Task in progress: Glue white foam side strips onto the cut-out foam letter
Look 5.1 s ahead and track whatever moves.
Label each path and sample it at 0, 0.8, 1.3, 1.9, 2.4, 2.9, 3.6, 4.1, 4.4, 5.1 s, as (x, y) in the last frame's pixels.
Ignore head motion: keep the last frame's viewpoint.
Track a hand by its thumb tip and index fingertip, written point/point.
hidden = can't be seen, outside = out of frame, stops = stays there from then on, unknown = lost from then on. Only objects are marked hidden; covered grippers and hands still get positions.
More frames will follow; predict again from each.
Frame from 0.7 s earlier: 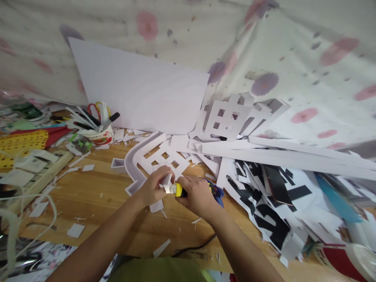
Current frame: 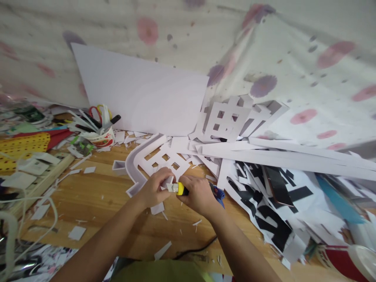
white foam strip: (169, 183) (168, 183) (169, 182) (168, 179) (175, 183) (178, 199) (185, 178) (182, 181) (174, 198) (172, 188)
yellow and black utility knife: (183, 190) (183, 188) (186, 180) (191, 183) (204, 209) stops
cut-out white foam letter: (153, 160) (153, 160) (153, 160) (153, 160) (153, 160) (153, 160) (153, 160) (154, 162) (152, 164) (144, 166)
left hand: (171, 188)/(172, 188) (168, 188)/(170, 187) (166, 189)/(171, 186) (165, 181)/(170, 181) (175, 188)/(181, 190) (170, 198)/(185, 190) (152, 195)/(158, 197) (163, 193)/(172, 184) (162, 196)/(171, 189) (163, 188)/(166, 185)
right hand: (180, 190)/(180, 188) (180, 188)/(179, 187) (174, 183)/(175, 179) (180, 178)/(184, 183) (178, 192)/(175, 183) (176, 190)/(172, 183) (185, 181)/(186, 179) (174, 188)/(175, 187) (167, 201)/(166, 198) (171, 195)/(166, 189)

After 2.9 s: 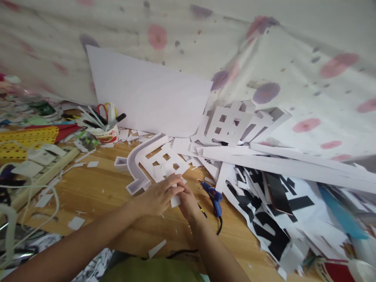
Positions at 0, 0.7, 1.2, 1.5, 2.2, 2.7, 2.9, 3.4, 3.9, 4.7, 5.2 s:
white foam strip: (175, 197) (184, 177) (181, 181) (171, 198) (171, 188) (186, 178) (186, 177) (173, 172) (166, 177) (167, 180) (167, 181)
yellow and black utility knife: (201, 210) (201, 210) (201, 210) (201, 210) (201, 210) (201, 210) (201, 210) (201, 210) (201, 210) (186, 191) (181, 190)
cut-out white foam letter: (154, 159) (154, 159) (155, 160) (153, 162) (145, 163) (147, 162) (145, 163) (129, 165) stops
left hand: (167, 196)/(183, 189) (151, 192)/(156, 195) (162, 191)/(171, 183) (160, 195)/(169, 189) (162, 187)/(165, 184) (173, 184)/(176, 178) (175, 183)/(178, 175) (162, 177)/(164, 174) (160, 181)/(163, 178) (163, 180)/(166, 172) (162, 179)/(165, 173)
right hand: (174, 189)/(171, 182) (184, 180)/(185, 179) (173, 187)/(173, 187) (164, 200)/(163, 197) (169, 194)/(164, 188) (181, 188)/(179, 182) (182, 186)/(180, 181) (170, 179)/(167, 176) (171, 181)/(167, 180) (185, 194)/(187, 185) (187, 198)/(183, 186)

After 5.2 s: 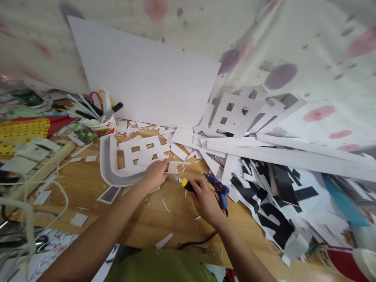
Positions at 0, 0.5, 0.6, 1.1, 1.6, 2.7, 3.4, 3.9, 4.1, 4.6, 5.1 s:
white foam strip: (171, 175) (171, 173) (171, 173) (171, 173) (171, 174) (171, 174) (171, 173) (171, 174) (172, 173) (173, 160) (188, 165)
yellow and black utility knife: (189, 186) (182, 179) (181, 179) (181, 178) (184, 179) (181, 179) (184, 179) (187, 181) (195, 180) (198, 191) (198, 199)
left hand: (166, 173)/(169, 166) (163, 173)/(169, 167) (163, 173)/(169, 167) (164, 173)/(168, 168) (165, 173)/(167, 170) (164, 173)/(167, 169) (165, 174)/(167, 170) (165, 173)/(168, 170) (166, 174)/(167, 170) (172, 158)/(172, 163) (188, 175)/(186, 170)
right hand: (193, 191)/(188, 180) (190, 185)/(179, 175) (190, 185)/(179, 174) (191, 185)/(179, 174) (191, 184)/(181, 174) (188, 184)/(178, 174) (190, 185)/(182, 175) (194, 187)/(187, 176) (201, 187)/(194, 175) (201, 195)/(197, 185) (206, 203)/(204, 198)

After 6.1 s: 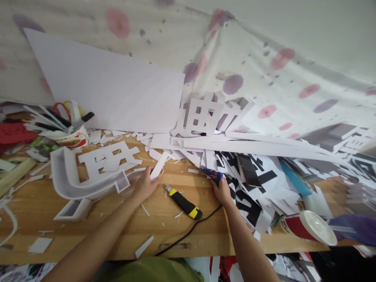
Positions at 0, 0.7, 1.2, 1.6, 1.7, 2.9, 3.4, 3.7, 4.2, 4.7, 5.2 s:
white foam strip: (160, 164) (158, 179) (169, 177) (169, 180) (169, 180) (169, 178) (169, 179) (170, 179) (170, 179) (168, 172) (167, 173)
yellow and black utility knife: (184, 203) (180, 200) (196, 189) (181, 188) (178, 188) (171, 186) (172, 187) (173, 188) (178, 194) (183, 187) (187, 189)
left hand: (160, 176)/(156, 170) (158, 187)/(155, 182) (164, 185)/(163, 179) (165, 187)/(164, 182) (165, 187)/(164, 183) (166, 187)/(165, 187) (166, 187)/(164, 187) (166, 187)/(165, 186) (165, 187)/(164, 186) (161, 183)/(160, 178) (163, 178)/(163, 175)
right hand: (213, 180)/(213, 177) (181, 207)/(186, 197) (197, 190)/(197, 182) (183, 195)/(181, 182) (181, 196)/(178, 182) (179, 194)/(174, 182) (181, 197)/(175, 183) (186, 199)/(176, 185) (189, 206)/(180, 191) (180, 188)/(179, 181) (173, 168)/(173, 176)

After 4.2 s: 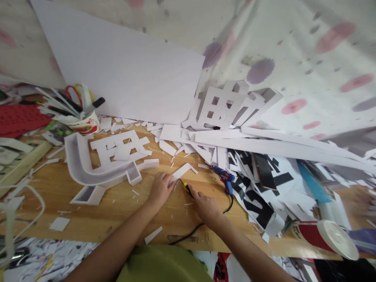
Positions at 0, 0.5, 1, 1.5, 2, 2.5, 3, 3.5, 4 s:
white foam strip: (180, 173) (180, 167) (179, 168) (176, 168) (167, 171) (174, 169) (177, 170) (191, 166) (156, 174)
yellow and black utility knife: (189, 190) (195, 186) (199, 191) (204, 196) stops
cut-out white foam letter: (109, 158) (109, 158) (109, 158) (109, 158) (109, 158) (109, 158) (112, 154) (136, 152) (158, 150)
left hand: (174, 181)/(173, 180) (172, 177)/(171, 172) (175, 173)/(174, 169) (174, 172)/(171, 166) (168, 166)/(166, 164) (144, 158)/(140, 151) (128, 164)/(134, 163) unknown
right hand: (199, 201)/(190, 186) (191, 184)/(190, 176) (186, 164)/(185, 172) (182, 163)/(182, 171) (169, 170)/(167, 166) (178, 168)/(177, 173) (180, 169)/(180, 174) (196, 167)/(192, 165) (160, 179)/(160, 178)

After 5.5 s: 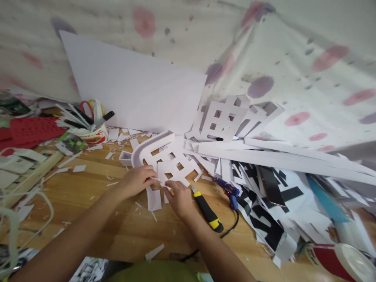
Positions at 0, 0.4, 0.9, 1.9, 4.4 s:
white foam strip: (155, 180) (159, 172) (164, 169) stops
blue hot glue gun: (229, 191) (229, 191) (226, 187) (192, 182) (185, 189)
left hand: (155, 179)/(157, 181) (158, 172)/(156, 170) (164, 168)/(159, 172) stops
right hand: (166, 187)/(165, 187) (235, 203)/(241, 208) (224, 189)/(227, 186) (186, 186)/(189, 185) (180, 194)/(184, 193)

